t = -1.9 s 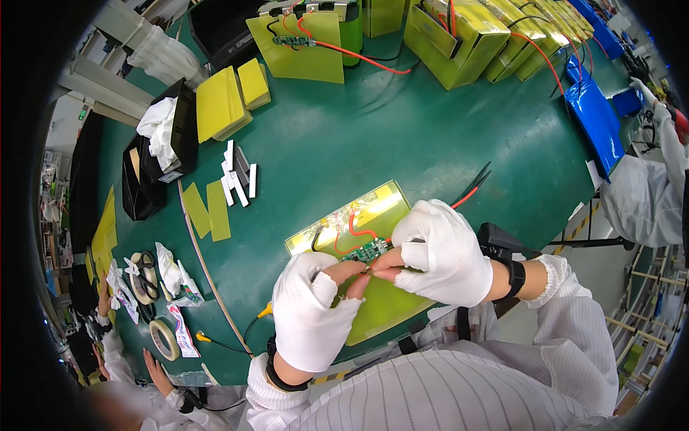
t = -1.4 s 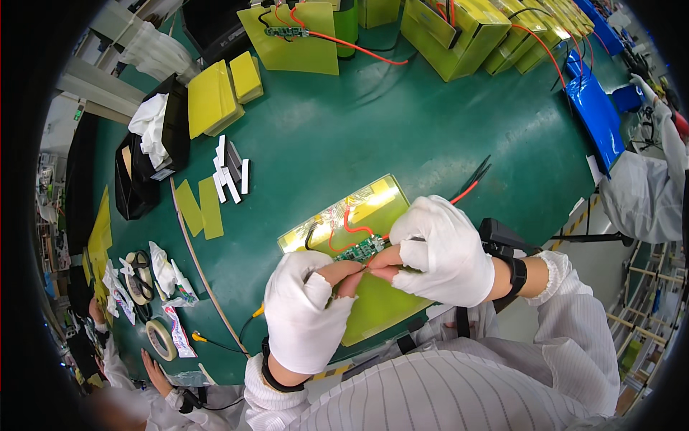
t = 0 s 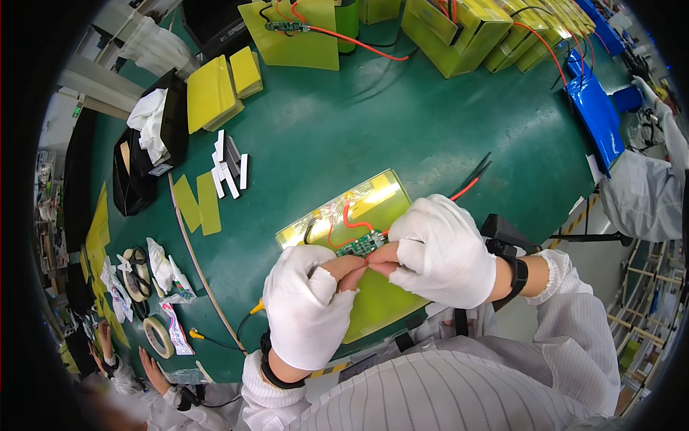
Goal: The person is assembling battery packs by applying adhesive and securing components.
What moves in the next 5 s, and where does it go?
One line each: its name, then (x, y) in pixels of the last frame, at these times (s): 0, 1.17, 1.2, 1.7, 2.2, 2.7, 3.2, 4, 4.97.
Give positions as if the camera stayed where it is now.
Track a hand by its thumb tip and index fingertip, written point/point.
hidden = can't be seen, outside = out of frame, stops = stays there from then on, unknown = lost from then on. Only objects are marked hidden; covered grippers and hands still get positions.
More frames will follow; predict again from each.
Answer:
right hand: (385, 266)/(402, 256) (388, 265)/(391, 251) (388, 265)/(392, 252) (387, 261)/(398, 250) (388, 260)/(396, 243) (396, 265)/(400, 252) (396, 260)/(410, 254) (401, 264)/(394, 254) (414, 262)/(386, 263)

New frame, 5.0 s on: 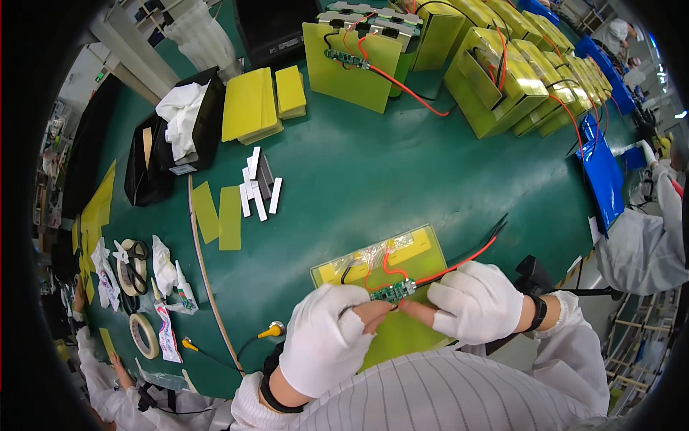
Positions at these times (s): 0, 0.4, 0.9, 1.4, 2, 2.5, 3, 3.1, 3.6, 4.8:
left hand: (376, 321)/(383, 305) (382, 334)/(371, 327) (362, 351)/(359, 344) (367, 324)/(388, 308) (374, 315)/(384, 302) (376, 311)/(380, 299) (377, 314)/(381, 302) (376, 313)/(380, 302) (374, 316)/(380, 304) (381, 315)/(382, 301)
right hand: (433, 308)/(410, 307) (435, 314)/(416, 302) (439, 316)/(426, 309) (432, 310)/(404, 298) (436, 300)/(408, 304) (411, 309)/(399, 301) (408, 309)/(403, 300) (407, 310)/(403, 301) (419, 316)/(401, 315) (412, 310)/(398, 303)

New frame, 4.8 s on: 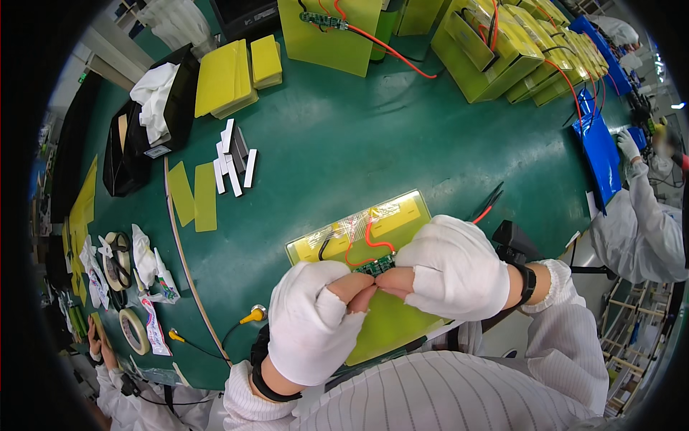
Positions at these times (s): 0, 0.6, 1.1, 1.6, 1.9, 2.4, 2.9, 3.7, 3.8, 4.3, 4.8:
left hand: (366, 295)/(365, 279) (355, 299)/(360, 287) (362, 304)/(345, 297) (363, 308)/(349, 299) (365, 308)/(347, 301) (367, 305)/(345, 298) (367, 305)/(351, 290) stops
right hand: (400, 288)/(382, 281) (393, 287)/(387, 278) (392, 283)/(391, 276) (391, 282)/(392, 273) (389, 282)/(394, 273) (387, 283)/(397, 269) (389, 282)/(397, 269) (397, 286)/(398, 274) (399, 283)/(401, 270) (420, 293)/(428, 288) (419, 302)/(418, 293)

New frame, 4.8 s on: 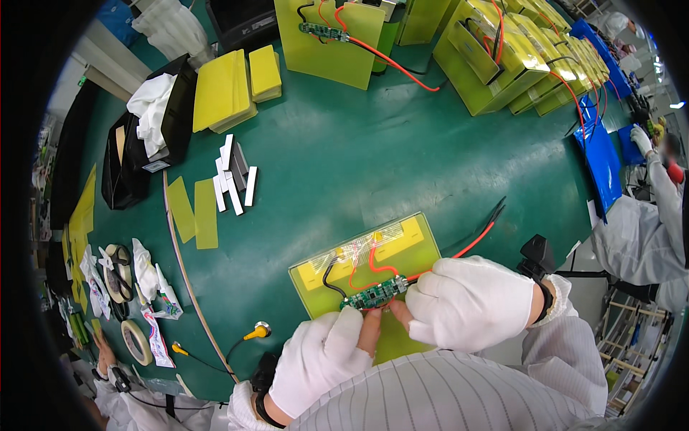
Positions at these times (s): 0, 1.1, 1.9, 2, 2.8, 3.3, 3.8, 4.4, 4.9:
small crumpled white wipe: (145, 270) (145, 270) (145, 270) (145, 270) (145, 270) (145, 270) (145, 270) (105, 303) (417, 341)
left hand: (370, 319)/(357, 307) (354, 326)/(345, 309) (359, 342)/(364, 312) (361, 339)/(368, 305) (331, 354)/(329, 328) (244, 273)/(259, 263) (135, 290)/(130, 283) (111, 325)/(108, 328) (380, 359)/(377, 349)
right hand: (422, 320)/(420, 312) (419, 305)/(432, 301) (418, 311)/(427, 301) (412, 309)/(422, 301) (413, 303)/(427, 277) (441, 195)/(442, 189) (524, 257)/(518, 264) (506, 292)/(515, 302) (413, 379)/(424, 380)

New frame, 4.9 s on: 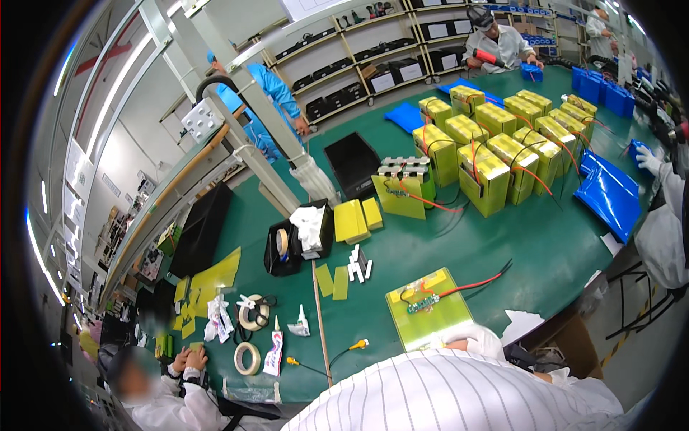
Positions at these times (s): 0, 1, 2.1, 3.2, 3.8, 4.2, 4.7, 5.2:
large white Kafuter adhesive tube: (274, 350) (274, 350) (274, 350) (274, 350) (262, 346) (415, 287) (481, 232) (468, 277)
small crumpled white wipe: (450, 338) (445, 325) (434, 362) (286, 290) (289, 277) stops
left hand: (430, 359)/(430, 356) (408, 379)/(410, 386) (401, 364)/(403, 359) (283, 303)/(271, 307) (268, 336)/(249, 332) (371, 279)/(388, 271) (359, 281)/(362, 269) (398, 309)/(395, 290)
right hand: (444, 358)/(446, 348) (442, 326)/(439, 320) (444, 361)/(429, 351) (473, 355)/(485, 322) (500, 324)/(503, 304) (436, 323)/(424, 256) (459, 231)/(446, 240) (425, 280)/(425, 279)

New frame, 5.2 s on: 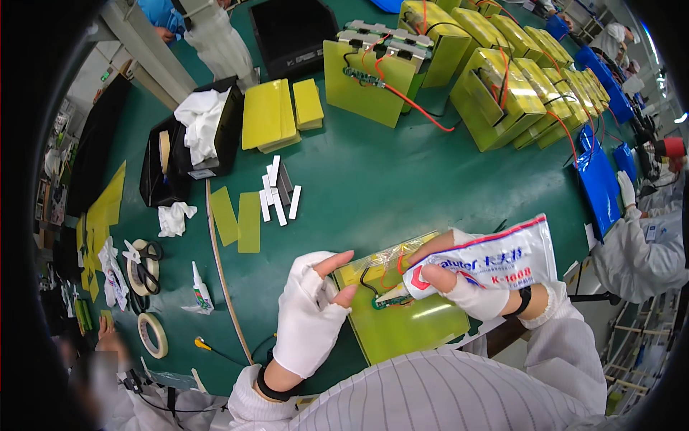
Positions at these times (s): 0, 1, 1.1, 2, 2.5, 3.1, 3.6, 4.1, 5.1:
large white Kafuter adhesive tube: (479, 265) (482, 296) (482, 296) (484, 304) (484, 300) (484, 302) (483, 304) (484, 303) (486, 298)
left hand: (353, 290)/(347, 258) (357, 305)/(353, 259) (357, 305)/(354, 259) (359, 306)/(354, 260) (358, 306)/(354, 260) (358, 307)/(354, 259) (358, 306)/(353, 260) stops
right hand: (424, 275)/(412, 260) (416, 286)/(415, 270) (416, 286)/(415, 270) (418, 289)/(417, 278) (420, 290)/(419, 274) (417, 291)/(416, 275) (417, 294)/(417, 276) (417, 293)/(414, 280) (417, 292)/(420, 273)

